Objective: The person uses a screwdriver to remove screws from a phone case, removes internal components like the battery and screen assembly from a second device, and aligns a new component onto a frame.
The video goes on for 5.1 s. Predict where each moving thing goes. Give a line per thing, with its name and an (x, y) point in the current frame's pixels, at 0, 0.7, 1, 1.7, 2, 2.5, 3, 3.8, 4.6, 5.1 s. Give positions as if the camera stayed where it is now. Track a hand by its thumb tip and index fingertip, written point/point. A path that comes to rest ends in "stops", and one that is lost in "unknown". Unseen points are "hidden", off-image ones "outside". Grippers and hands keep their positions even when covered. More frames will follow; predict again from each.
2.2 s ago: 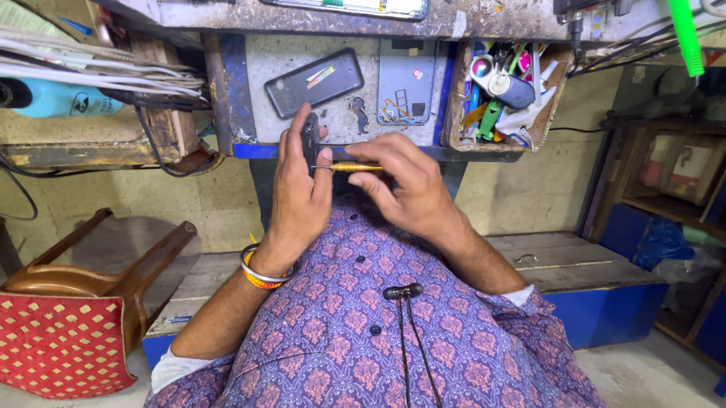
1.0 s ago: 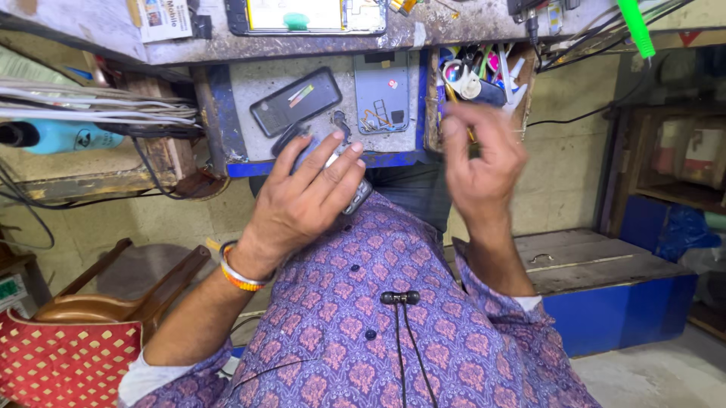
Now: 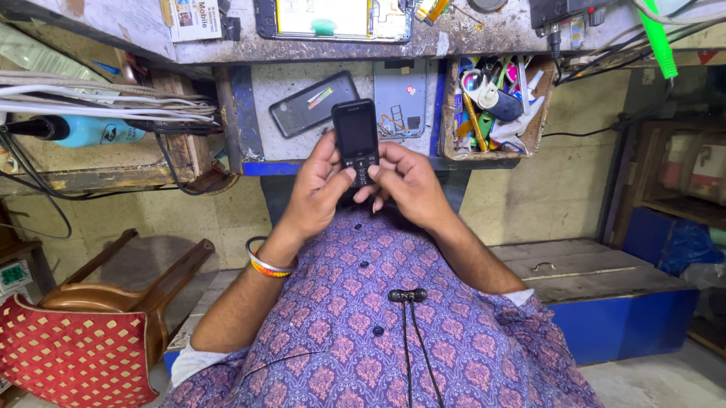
black keypad phone: (357, 142) (357, 127) (356, 129) stops
left hand: (351, 170)/(355, 131) (352, 151)/(360, 119) (351, 153)/(359, 117) (352, 155)/(359, 116) (359, 148)/(357, 126) stops
right hand: (373, 169)/(360, 157) (373, 152)/(360, 143) (371, 156)/(360, 143) (372, 153)/(361, 144) (371, 156)/(359, 145) (368, 162)/(359, 147) (363, 173)/(362, 141) stops

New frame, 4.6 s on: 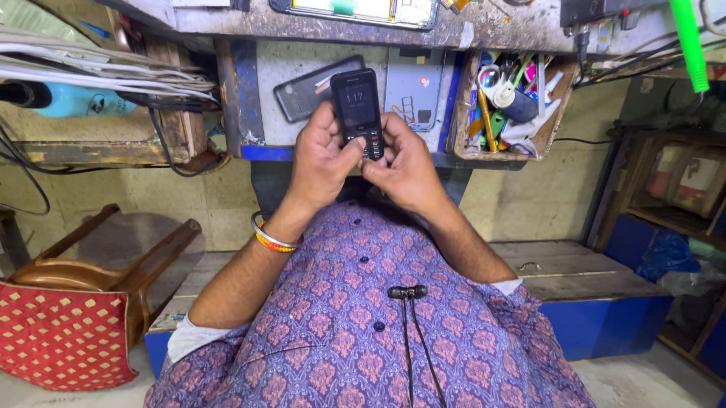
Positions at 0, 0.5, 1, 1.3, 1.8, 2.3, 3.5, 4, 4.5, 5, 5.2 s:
right hand: (362, 164)/(361, 132) (363, 164)/(363, 129) (362, 167)/(361, 128) (363, 164)/(362, 132) (362, 165)/(361, 132) (363, 164)/(363, 130) (364, 162)/(362, 130) (361, 164)/(361, 129) (363, 162)/(364, 129) (365, 159)/(364, 132) (370, 152)/(364, 128)

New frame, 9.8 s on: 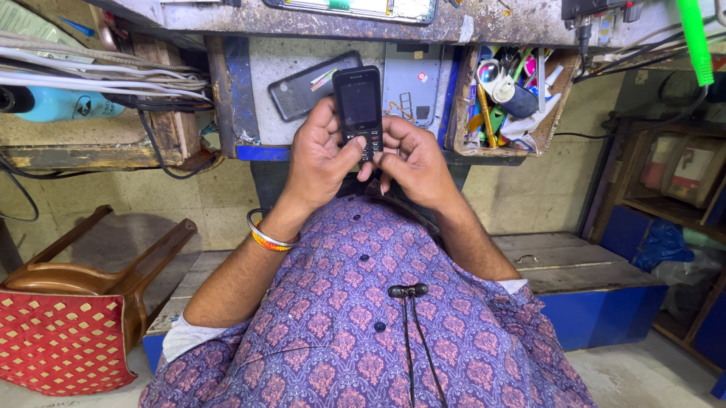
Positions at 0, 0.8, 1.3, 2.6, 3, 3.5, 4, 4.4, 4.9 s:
black keypad phone: (360, 112) (358, 112) (358, 113) (357, 114) (337, 129) (265, 186) (293, 172) (328, 160) (330, 168)
black phone back cover: (314, 85) (314, 85) (314, 85) (314, 85) (314, 85) (318, 82) (358, 103) (369, 136) (348, 156)
left hand: (361, 137)/(359, 104) (360, 138)/(358, 105) (360, 137)/(358, 106) (359, 138)/(357, 106) (346, 149)/(340, 113) (248, 169)/(287, 137) (267, 153)/(313, 131) (293, 128)/(353, 120) (298, 123)/(366, 117)
right hand: (373, 151)/(362, 131) (374, 151)/(362, 128) (374, 152)/(362, 129) (376, 154)/(361, 130) (377, 160)/(367, 128) (349, 109)/(330, 67) (380, 124)/(378, 113) (393, 162)/(387, 149) (376, 180)/(366, 170)

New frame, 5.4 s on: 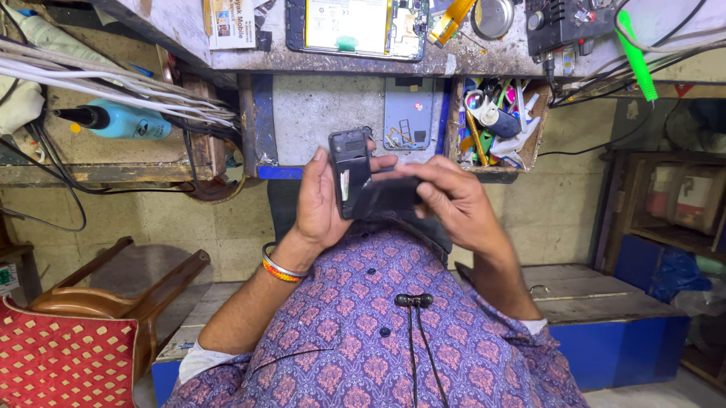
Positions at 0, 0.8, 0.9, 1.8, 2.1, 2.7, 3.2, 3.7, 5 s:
black keypad phone: (351, 170) (352, 168) (352, 172) (352, 183) (355, 180) (353, 170) (353, 171) (342, 166) (327, 159)
black phone back cover: (383, 195) (352, 170) (352, 170) (352, 183) (356, 180) hidden hidden hidden hidden
left hand: (316, 146)/(369, 142) (353, 163)/(369, 127) (358, 160)/(371, 131) (344, 144)/(367, 130) (339, 140)/(363, 128) (350, 154)/(342, 134) (373, 176)/(352, 137) (356, 187)/(344, 158) (347, 192)/(341, 147)
right hand: (423, 177)/(406, 158) (381, 198)/(381, 195) (380, 196)/(382, 196) (373, 217)/(365, 209) (373, 213)/(367, 188) (387, 202)/(367, 201) (369, 215)/(364, 213) (361, 210)/(360, 206) (280, 202)/(274, 185)

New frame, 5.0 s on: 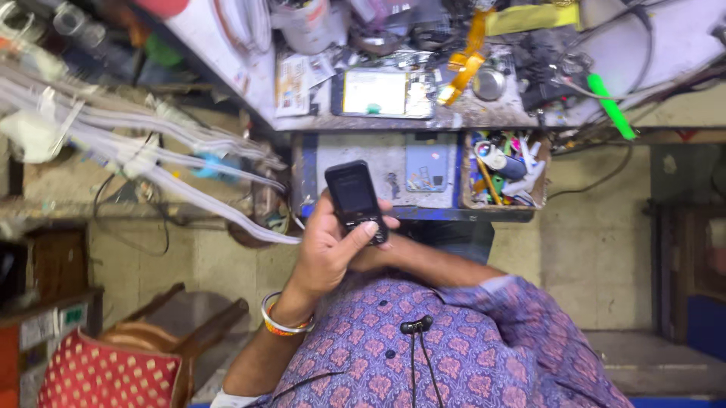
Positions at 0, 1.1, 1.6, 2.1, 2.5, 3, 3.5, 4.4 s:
black keypad phone: (356, 204) (429, 179) (454, 202) (453, 202) (476, 234) (541, 284) (582, 286) (568, 277)
white charging cable: (198, 202) (347, 205) (385, 179) (385, 183) (370, 224) (419, 245) (444, 247) (421, 237)
left hand: (371, 229)/(366, 195) (430, 196)/(382, 139) (446, 211)/(430, 165) (445, 210)/(428, 166) (455, 228)/(463, 200) (532, 267)/(537, 261) (566, 258)/(588, 278) (555, 258)/(576, 273)
right hand: (319, 245)/(315, 231) (475, 247)/(487, 233) (496, 254)/(516, 244) (489, 249)/(508, 242) (506, 260)/(529, 238) (543, 304)/(563, 290) (576, 311)/(597, 300) (562, 305)/(581, 294)

